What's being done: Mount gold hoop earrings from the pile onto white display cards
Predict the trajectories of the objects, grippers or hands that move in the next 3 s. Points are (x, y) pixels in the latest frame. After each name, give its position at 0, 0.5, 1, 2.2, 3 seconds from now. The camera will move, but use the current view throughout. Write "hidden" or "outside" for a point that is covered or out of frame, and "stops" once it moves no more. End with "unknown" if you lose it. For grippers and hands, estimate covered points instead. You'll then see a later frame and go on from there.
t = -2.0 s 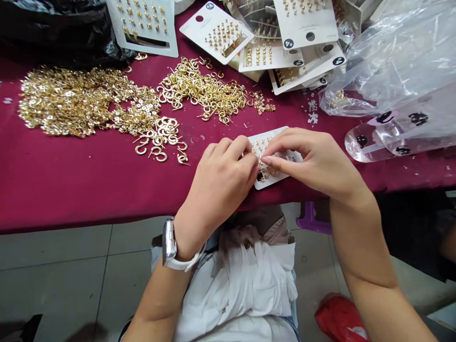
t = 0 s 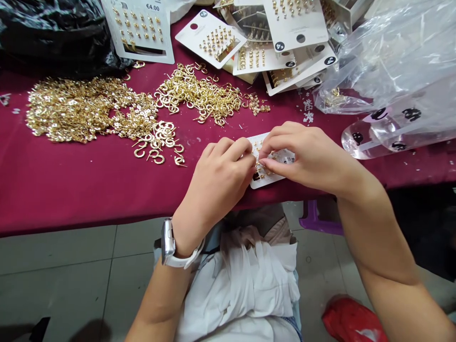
white earring display card: (267, 159) (266, 160) (276, 159) stops

